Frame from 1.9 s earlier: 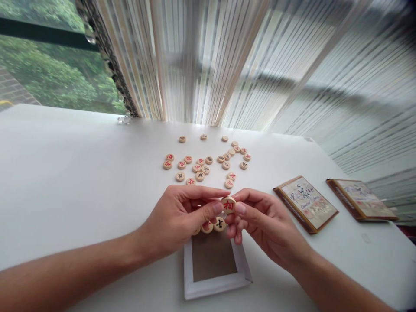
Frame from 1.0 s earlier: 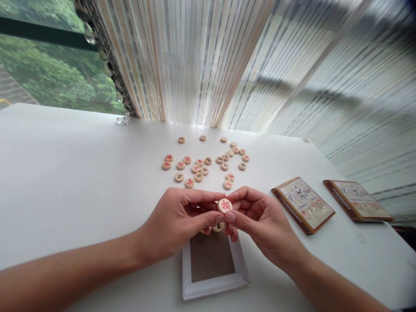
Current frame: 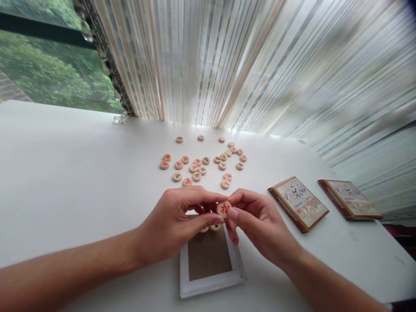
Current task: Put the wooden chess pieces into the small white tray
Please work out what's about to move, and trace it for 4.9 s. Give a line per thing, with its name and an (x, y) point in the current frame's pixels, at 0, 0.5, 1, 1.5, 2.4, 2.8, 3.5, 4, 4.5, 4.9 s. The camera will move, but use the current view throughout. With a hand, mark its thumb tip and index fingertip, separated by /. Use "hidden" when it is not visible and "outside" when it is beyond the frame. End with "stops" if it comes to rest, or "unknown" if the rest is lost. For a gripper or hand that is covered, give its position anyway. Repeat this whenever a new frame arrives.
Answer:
round wooden chess piece with red 相: (224, 209) (226, 215) (223, 214) (228, 216) (228, 216) (224, 214) (223, 204) stops
left hand: (224, 217)/(231, 202) (221, 223)/(237, 211) (223, 221)/(233, 209) (222, 223)/(242, 213) (222, 224)/(241, 211) (223, 224)/(232, 209) (222, 213)/(229, 195) (220, 216)/(221, 201) (219, 213)/(221, 200) (221, 215)/(226, 197)
right hand: (225, 211)/(225, 212) (219, 230)/(228, 220) (221, 220)/(221, 219) (220, 235)/(231, 223) (220, 239)/(227, 221) (222, 217)/(220, 216) (222, 220)/(227, 201) (222, 219)/(226, 203) (220, 220)/(226, 199) (221, 219)/(221, 198)

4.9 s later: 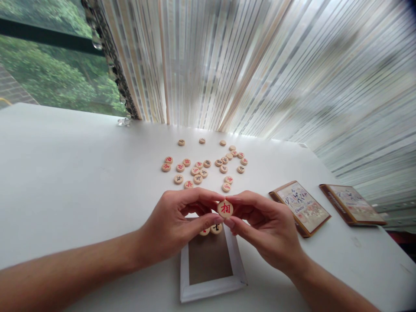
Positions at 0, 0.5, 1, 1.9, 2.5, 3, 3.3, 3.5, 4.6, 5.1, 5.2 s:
round wooden chess piece with red 相: (225, 209) (226, 212) (225, 216) (228, 220) (228, 225) (226, 218) (225, 219) (227, 223) (228, 225) (226, 224) (225, 223)
left hand: (223, 219)/(228, 201) (226, 219)/(226, 215) (226, 228)/(233, 210) (227, 231)/(231, 216) (229, 234)/(233, 221) (228, 227)/(227, 219) (218, 219)/(226, 225) (218, 222)/(228, 227) (194, 183)/(203, 183) stops
right hand: (223, 223)/(224, 202) (225, 218)/(222, 215) (218, 236)/(224, 224) (219, 237)/(227, 228) (224, 222)/(231, 237) (225, 224)/(222, 224) (221, 233)/(220, 218) (220, 235)/(221, 222) (231, 229)/(226, 229) (229, 229)/(225, 229) (229, 227)/(223, 227)

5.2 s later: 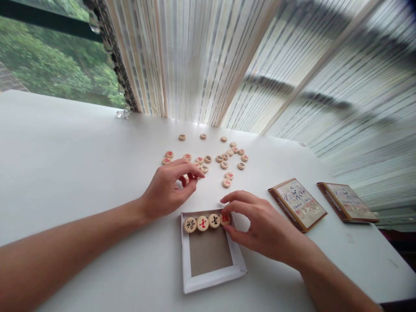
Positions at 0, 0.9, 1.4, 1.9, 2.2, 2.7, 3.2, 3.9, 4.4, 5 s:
right hand: (228, 222)/(223, 222) (216, 225)/(224, 224) (216, 225)/(211, 221) (216, 223)/(212, 221) (215, 225)/(211, 221) (205, 229)/(202, 226) (207, 226)/(205, 227) (201, 229)/(198, 224) (194, 229)/(188, 225) (194, 230)/(187, 227)

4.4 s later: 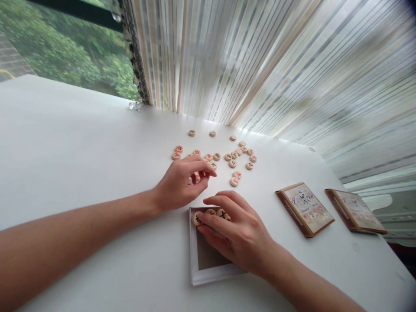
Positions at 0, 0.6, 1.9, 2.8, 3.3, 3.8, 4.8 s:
right hand: (203, 223)/(197, 218) (202, 224)/(195, 221) (234, 218)/(230, 218) (229, 220)/(231, 221) (227, 221)/(228, 220) (208, 230)/(207, 218) (214, 222)/(208, 219)

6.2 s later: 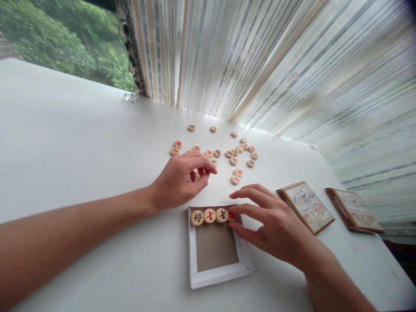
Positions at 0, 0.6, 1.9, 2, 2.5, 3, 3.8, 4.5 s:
round wooden chess piece with red 相: (196, 149) (196, 149) (196, 149) (194, 149) (213, 148) (205, 156) (209, 157) (210, 158)
left hand: (205, 174)/(215, 177) (204, 174)/(215, 176) (174, 136)/(179, 137) (174, 137)/(179, 137) (189, 138)/(192, 142) (210, 157)/(207, 157) (214, 157)/(208, 157) (218, 163)/(213, 160)
right hand: (234, 219)/(232, 219) (235, 219)/(233, 219) (206, 152)/(201, 147) (197, 152)/(192, 147) (207, 154)/(210, 152) (202, 163)/(206, 150) (211, 156)/(208, 151) (207, 164)/(212, 156)

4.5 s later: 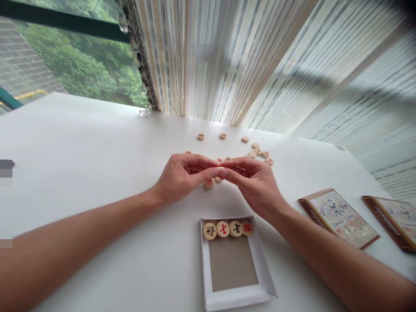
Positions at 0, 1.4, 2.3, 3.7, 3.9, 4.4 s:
left hand: (229, 174)/(223, 170) (227, 178)/(227, 163) (223, 169)/(223, 160) (226, 182)/(229, 170) (226, 184)/(229, 171) (223, 179)/(223, 166)
right hand: (217, 175)/(222, 166) (215, 178)/(219, 165) (222, 167)/(220, 161) (214, 181)/(218, 177) (216, 179)/(218, 178) (218, 172)/(212, 172)

